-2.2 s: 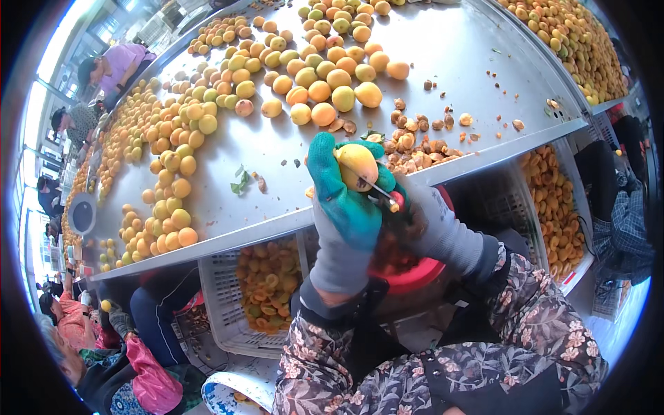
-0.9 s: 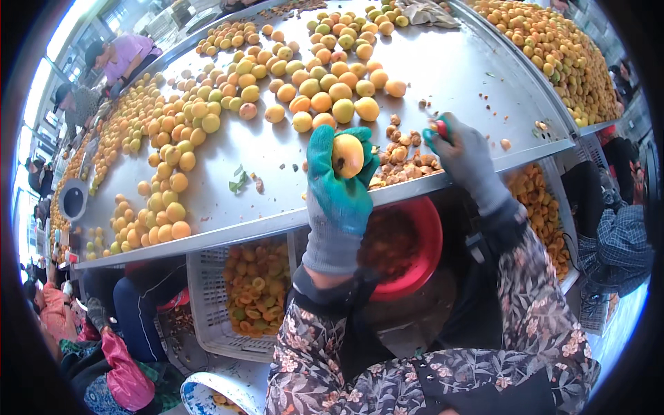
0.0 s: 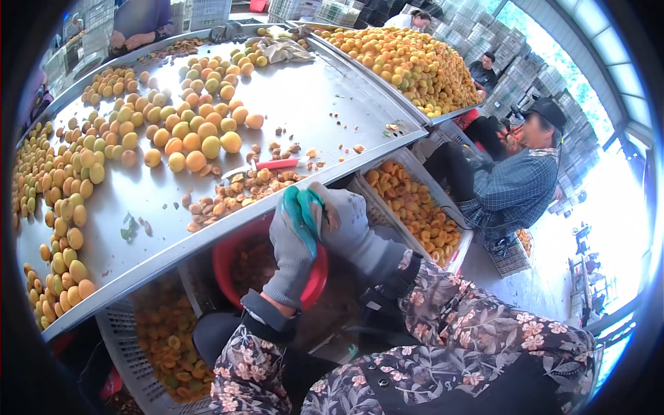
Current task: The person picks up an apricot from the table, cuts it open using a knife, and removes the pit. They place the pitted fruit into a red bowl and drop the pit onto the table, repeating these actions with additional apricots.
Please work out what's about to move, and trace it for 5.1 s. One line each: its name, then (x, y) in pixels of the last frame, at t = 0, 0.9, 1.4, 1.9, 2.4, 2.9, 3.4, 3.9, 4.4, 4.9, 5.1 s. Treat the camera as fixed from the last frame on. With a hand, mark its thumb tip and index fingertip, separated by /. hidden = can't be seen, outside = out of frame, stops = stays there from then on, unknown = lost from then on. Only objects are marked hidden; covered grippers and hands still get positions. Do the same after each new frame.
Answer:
red-handled pitting knife: (268, 165) (268, 165) (268, 165) (268, 165) (268, 165) (268, 165) (259, 165) (267, 166) (291, 118) stops
yellow-orange apricot: hidden (351, 230) (391, 182) (353, 254) (336, 280) (315, 292) (299, 301) (187, 161) (219, 173) (220, 176) (219, 183)
apricot half: hidden hidden (331, 227) (264, 292) hidden hidden hidden hidden hidden hidden hidden
left hand: (290, 195)/(298, 190) (360, 225)/(352, 213) (346, 235)/(342, 201) (238, 263)/(269, 264) (147, 380)/(110, 353) (311, 318)/(307, 286) (287, 307)/(290, 280) (158, 163)/(185, 140) (230, 173)/(220, 150) (238, 175)/(219, 155) (235, 179)/(219, 162)
right hand: (304, 203)/(307, 195) (339, 225)/(331, 201) (393, 160)/(370, 176) (373, 228)/(333, 238) (358, 265)/(319, 269) (310, 302)/(301, 278) (277, 170)/(277, 156) (269, 164)/(269, 152) (279, 137)/(272, 129) (294, 127)/(285, 114) (296, 127)/(284, 113)

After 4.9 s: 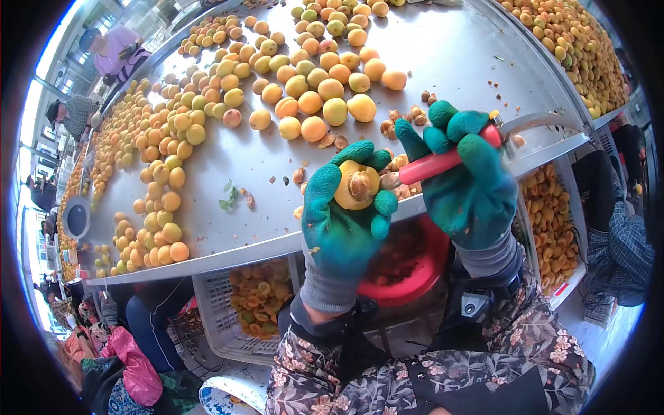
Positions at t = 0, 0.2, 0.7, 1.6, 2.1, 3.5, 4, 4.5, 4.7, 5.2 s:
red-handled pitting knife: (472, 145) (467, 145) (445, 147) (483, 188) (480, 198) (453, 194) (453, 201) (461, 205) (472, 178) (486, 178)
yellow-orange apricot: (357, 185) (354, 189) (357, 185) (354, 195) (355, 195) (348, 197) (342, 197) (370, 201) (358, 197) (354, 211)
left hand: (381, 188)/(358, 152) (376, 189)/(356, 158) (364, 180)/(358, 158) (380, 198)/(364, 166) (368, 196)/(363, 169) (373, 196)/(338, 162) (359, 190)/(356, 169) (350, 182)/(364, 171) (359, 187)/(363, 166) (360, 205)/(350, 180)
right hand: (471, 150)/(461, 124) (473, 148)/(460, 121) (437, 159)/(420, 133) (447, 211)/(433, 164) (435, 239)/(421, 213) (394, 219)/(380, 198) (395, 220)/(380, 179) (396, 217)/(384, 194) (411, 202)/(390, 183) (423, 210)/(406, 181)

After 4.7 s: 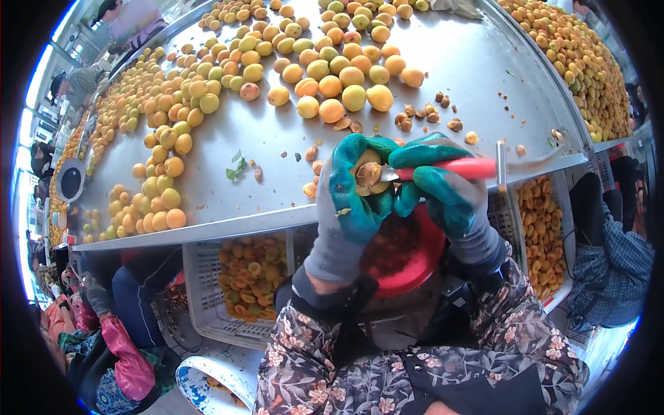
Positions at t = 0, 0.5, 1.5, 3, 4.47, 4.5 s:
red-handled pitting knife: (477, 168) (488, 170) (450, 184) (483, 136) (413, 189) (413, 190)
yellow-orange apricot: (369, 172) (361, 188) (359, 175) (256, 268) hidden hidden
yellow apricot: (308, 107) (308, 107) (308, 107) (308, 107) (366, 175) (365, 176)
left hand: (373, 161)/(376, 144) (368, 183)/(361, 157) (351, 159)/(358, 156) (262, 217)/(244, 188) (376, 196)/(359, 144) (375, 197)/(358, 146)
right hand: (422, 179)/(403, 160) (431, 190)/(417, 162) (396, 193)/(384, 165) (457, 137)/(453, 119) (394, 212)/(397, 171) (394, 212)/(396, 171)

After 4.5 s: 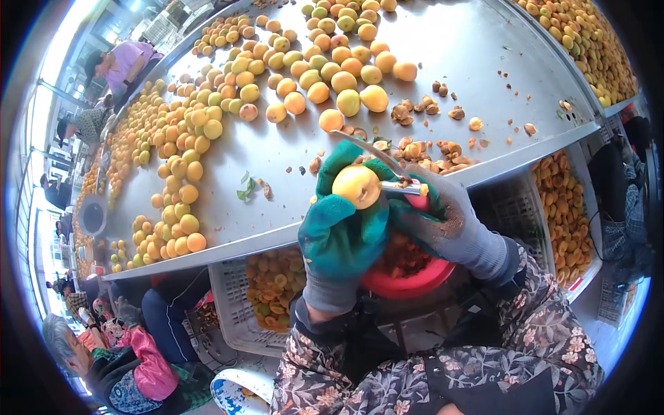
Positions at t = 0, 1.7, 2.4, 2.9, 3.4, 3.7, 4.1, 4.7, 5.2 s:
red-handled pitting knife: (413, 192) (439, 168) (413, 203) (427, 210) (428, 205) (413, 200) (410, 203) (417, 195) (444, 160)
yellow apricot: (356, 187) (359, 191) (364, 200) (363, 196) (367, 197) (354, 191) (374, 191) (351, 179) (383, 158)
left hand: (373, 205)/(350, 155) (337, 185)/(365, 163) (348, 195)/(365, 160) (351, 213)/(360, 166) (381, 221)/(369, 171) (372, 210)/(353, 152) (390, 209)/(373, 164) (369, 205)/(346, 152) (384, 173)/(375, 141)
right hand: (395, 217)/(394, 174) (406, 202)/(397, 197) (402, 225)/(396, 187) (416, 225)/(417, 201) (426, 215)/(419, 195) (416, 214)/(407, 192) (407, 215)/(405, 194) (417, 206)/(412, 188) (437, 171)/(429, 148)

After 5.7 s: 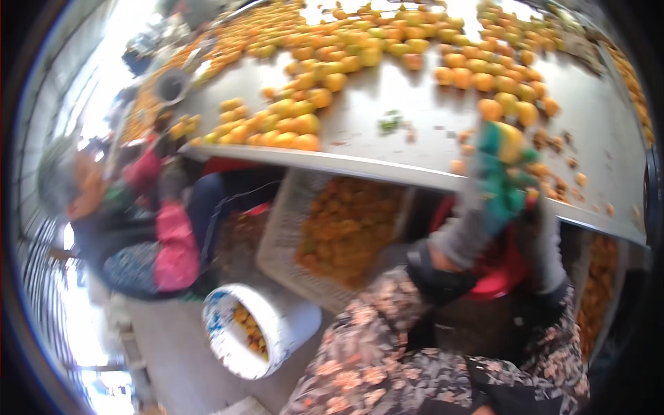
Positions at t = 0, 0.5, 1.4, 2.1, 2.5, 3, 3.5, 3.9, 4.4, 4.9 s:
red-handled pitting knife: (530, 195) (551, 236) (574, 178) (626, 216) (577, 216) (577, 206) (562, 207) (559, 210) (572, 218) (574, 208)
yellow apricot: (508, 143) (508, 152) (506, 168) (522, 194) (507, 173) (501, 175) (490, 173) (490, 176) (503, 178) (515, 167)
left hand: (494, 149)/(505, 130) (537, 233)/(541, 193) (524, 168)/(519, 155) (526, 213)/(525, 162) (513, 171)/(517, 154) (510, 175)/(512, 160) (499, 177)/(493, 145) (495, 179)/(491, 148) (502, 178)/(512, 149) (511, 163)/(522, 154)
right hand: (513, 206)/(521, 178) (534, 230)/(555, 189) (567, 186)/(540, 171) (617, 206)/(607, 171) (555, 205)/(553, 175) (550, 199)/(549, 176) (528, 198)/(525, 178) (529, 200)/(519, 178) (546, 200)/(533, 179) (550, 190)/(536, 171)

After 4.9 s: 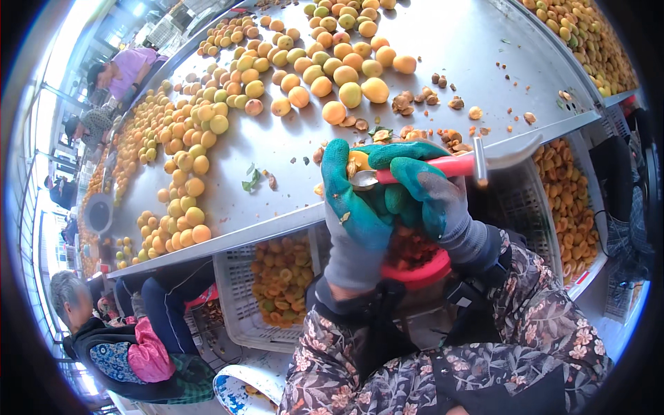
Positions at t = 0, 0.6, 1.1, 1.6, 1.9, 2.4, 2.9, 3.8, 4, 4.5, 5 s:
red-handled pitting knife: (454, 166) (462, 128) (487, 124) (468, 126) (429, 178) (428, 193) (412, 193) (445, 192) (446, 192) (436, 198) (432, 199)
orange apricot: (334, 112) (334, 112) (334, 112) (341, 108) (402, 189) (389, 190) (382, 191) (382, 183) (383, 184) (378, 187) (387, 185)
left hand: (345, 169)/(366, 145) (333, 163)/(357, 161) (310, 175)/(281, 143) (353, 112)/(344, 94) (422, 203)/(405, 151) (413, 203)/(392, 166) (394, 201)/(371, 169) (396, 203)/(390, 154) (391, 207)/(393, 158) (388, 211)/(389, 168) (404, 206)/(395, 158)
right hand: (405, 169)/(382, 157) (426, 122)/(409, 113) (457, 133)/(443, 115) (451, 142)/(438, 131) (423, 199)/(413, 170) (413, 214)/(408, 175) (399, 214)/(389, 196) (439, 201)/(437, 187) (439, 201)/(436, 187) (437, 208)/(432, 190) (430, 211)/(425, 188)

